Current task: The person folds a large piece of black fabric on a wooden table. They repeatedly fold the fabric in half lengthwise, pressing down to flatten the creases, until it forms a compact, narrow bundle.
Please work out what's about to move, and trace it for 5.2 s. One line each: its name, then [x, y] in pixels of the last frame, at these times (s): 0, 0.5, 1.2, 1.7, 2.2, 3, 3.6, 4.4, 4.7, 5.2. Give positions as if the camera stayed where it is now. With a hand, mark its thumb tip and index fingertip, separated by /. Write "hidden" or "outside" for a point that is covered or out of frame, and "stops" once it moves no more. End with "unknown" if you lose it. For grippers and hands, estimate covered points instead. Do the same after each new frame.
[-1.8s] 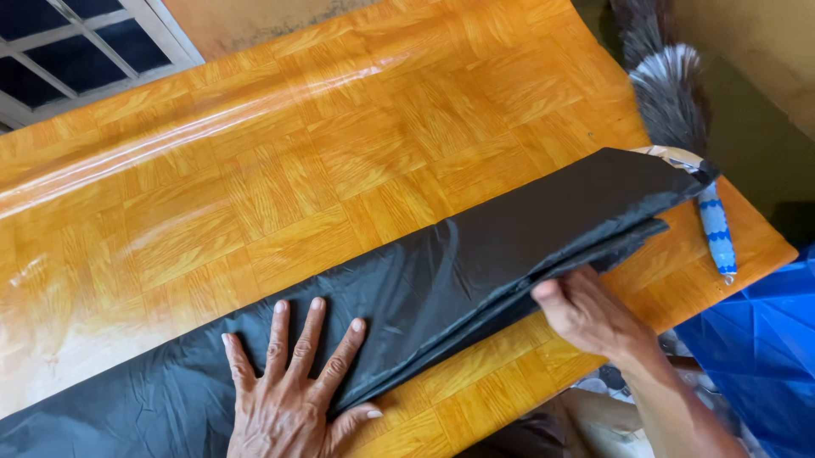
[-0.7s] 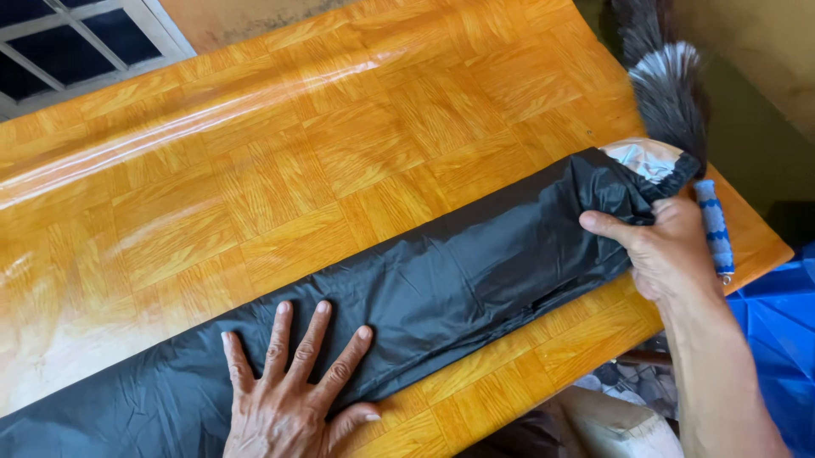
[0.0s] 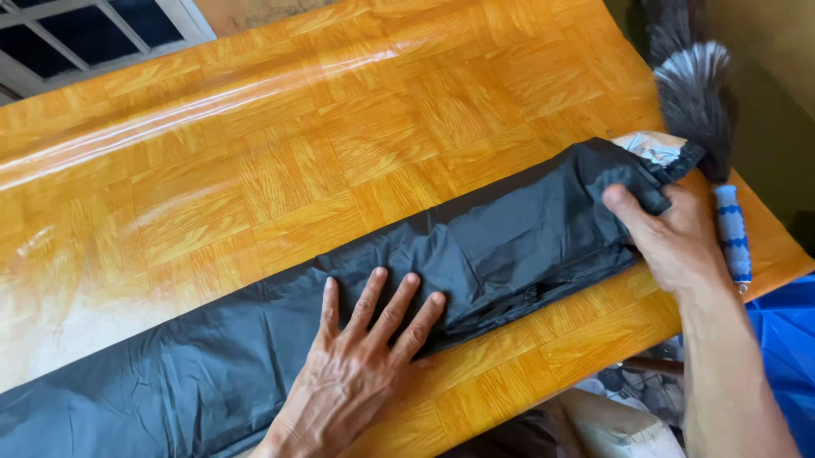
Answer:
left hand: [407, 360]/[439, 306] [442, 366]/[442, 308] [447, 331]/[472, 291] [468, 328]/[471, 287] [454, 322]/[471, 297] [448, 313]/[465, 291] [455, 323]/[472, 307] [456, 342]/[477, 321] [460, 341]/[470, 329] [406, 343]/[343, 264]
right hand: [606, 200]/[610, 203] [629, 240]/[708, 152] [627, 266]/[647, 245] [621, 261]/[619, 256] [635, 266]/[625, 261] [598, 295]/[611, 263] [620, 252]/[619, 249] [436, 282]/[448, 207] [429, 284]/[435, 217] [432, 291]/[435, 220]

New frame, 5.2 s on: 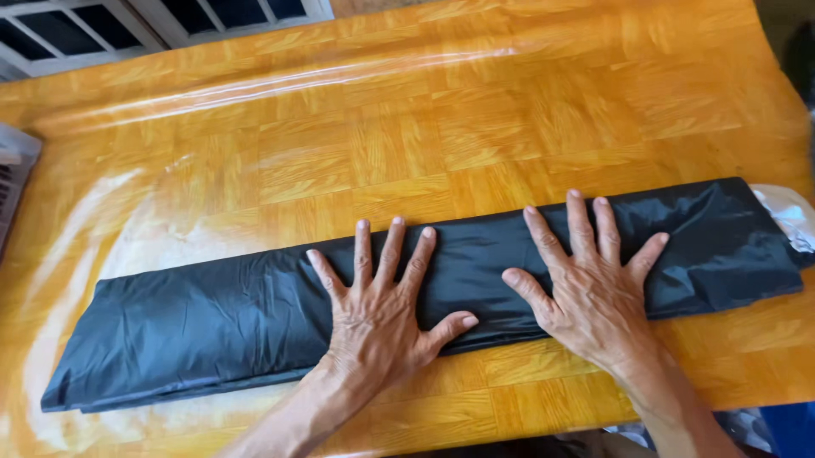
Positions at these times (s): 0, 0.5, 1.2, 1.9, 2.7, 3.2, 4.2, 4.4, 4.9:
black folded fabric: [433, 286] [440, 287] [415, 289] [415, 292] stops
left hand: [477, 327]/[436, 238] [435, 385]/[412, 271] [429, 351]/[411, 271] [428, 352]/[411, 271] [430, 350]/[412, 273] [430, 351]/[410, 272] [426, 352]/[404, 274] [420, 344]/[396, 265] [355, 321]/[297, 258]
right hand: [511, 286]/[531, 218] [518, 291]/[535, 221] [460, 282]/[479, 209] [621, 215]/[695, 175] [695, 173]/[697, 162] [409, 321]/[422, 238] [412, 314]/[404, 240] [414, 324]/[404, 250] [422, 324]/[413, 249]

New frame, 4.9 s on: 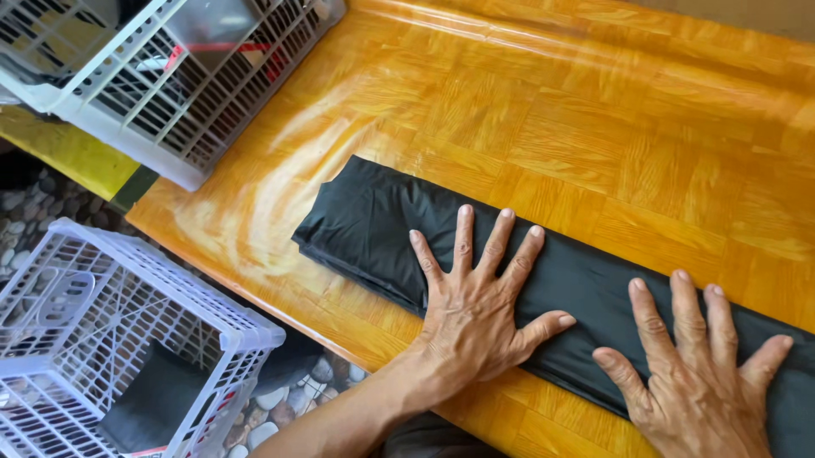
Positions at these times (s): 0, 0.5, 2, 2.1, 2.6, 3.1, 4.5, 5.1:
black folded fabric: [630, 341] [628, 338] [628, 341] [627, 338] [641, 337] [643, 343] [598, 325] [633, 332]
left hand: [574, 331]/[542, 238] [505, 295]/[490, 214] [505, 288]/[512, 224] [503, 290]/[511, 226] [493, 269]/[490, 208] [459, 262]/[415, 161] [618, 371]/[641, 287] [517, 271]/[510, 211]
right hand: [602, 366]/[638, 292] [602, 363]/[639, 289] [586, 369]/[636, 289] [587, 366]/[636, 288] [478, 311]/[512, 232] [479, 310]/[514, 232] outside unknown

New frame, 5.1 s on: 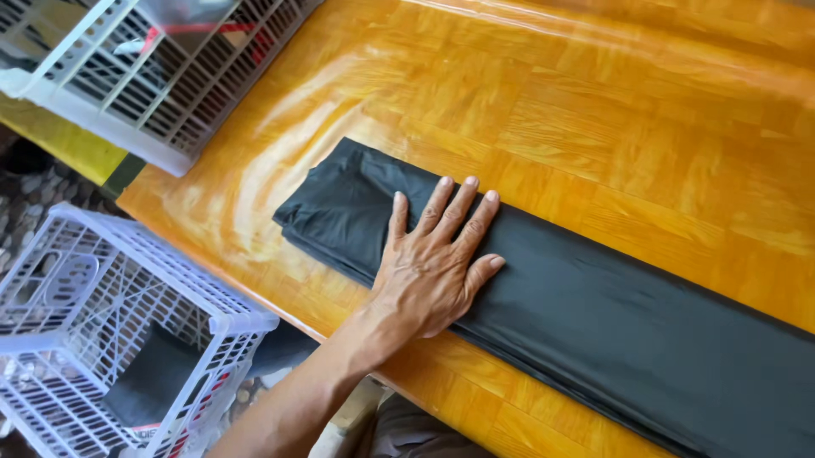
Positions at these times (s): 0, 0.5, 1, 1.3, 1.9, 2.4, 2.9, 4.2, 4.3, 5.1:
black folded fabric: [618, 333] [576, 320] [559, 311] [549, 305] [530, 297] [520, 299] [490, 298] [550, 318] [561, 325] [638, 361]
left hand: [502, 266]/[498, 203] [465, 266]/[458, 202] [428, 240]/[421, 192] [422, 243]/[408, 182] [419, 238]/[379, 178] [425, 242]/[378, 176] [368, 216]/[353, 170] [419, 227]/[418, 172] [425, 234]/[425, 182] [507, 298]/[516, 234]

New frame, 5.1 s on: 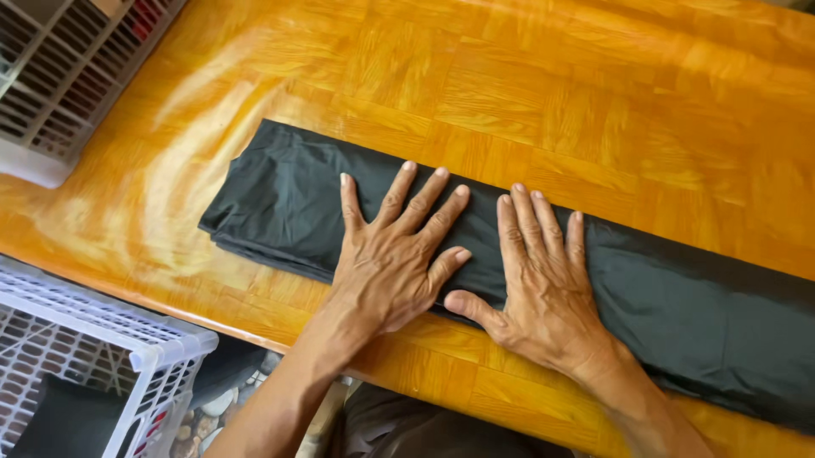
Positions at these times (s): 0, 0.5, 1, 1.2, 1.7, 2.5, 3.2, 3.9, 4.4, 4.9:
black folded fabric: [592, 295] [598, 293] [570, 285] [570, 287] [568, 279] [606, 283] [618, 295] [681, 310] [632, 294] [565, 281]
left hand: [469, 261]/[468, 196] [548, 290]/[555, 225] [567, 305]/[572, 233] [615, 323]/[631, 256] [620, 333]/[644, 262] [732, 374]/[766, 307] [803, 396]/outside outside outside outside
right hand: [456, 307]/[509, 208] [546, 285]/[577, 222] [595, 299]/[641, 241] [604, 301]/[644, 244] [695, 322]/[744, 270] [786, 340]/outside outside outside outside outside

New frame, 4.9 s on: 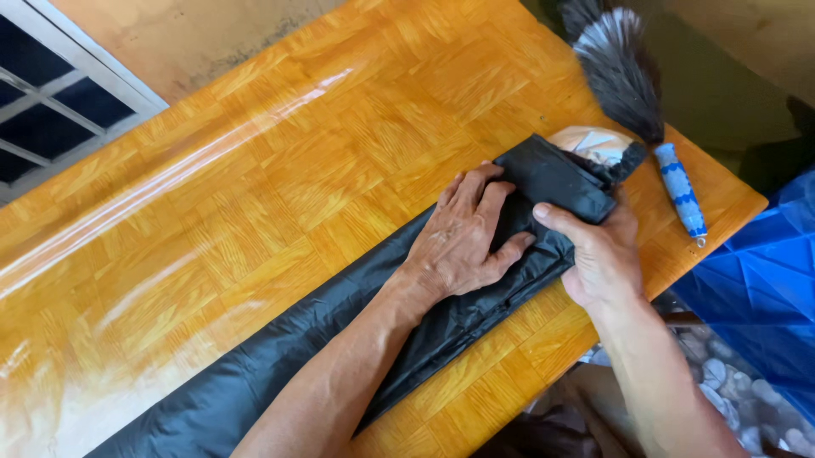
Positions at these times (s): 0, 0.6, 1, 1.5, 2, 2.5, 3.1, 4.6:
black folded fabric: [299, 375] [287, 382] [284, 385] [260, 413] [257, 417] [263, 404] [216, 364] [199, 365]
left hand: [528, 247]/[512, 195] [530, 250]/[500, 204] [464, 184]/[475, 185] [484, 216]/[487, 174] [478, 233]/[486, 207] [466, 235]/[474, 208] [408, 182]/[415, 156] [413, 231]/[388, 176]
right hand: [521, 211]/[562, 185] [529, 229]/[545, 196] [540, 242]/[520, 209] [551, 273]/[480, 228] [545, 271]/[483, 232] [472, 245]/[464, 190] [411, 196]/[413, 142] [405, 199]/[399, 153]

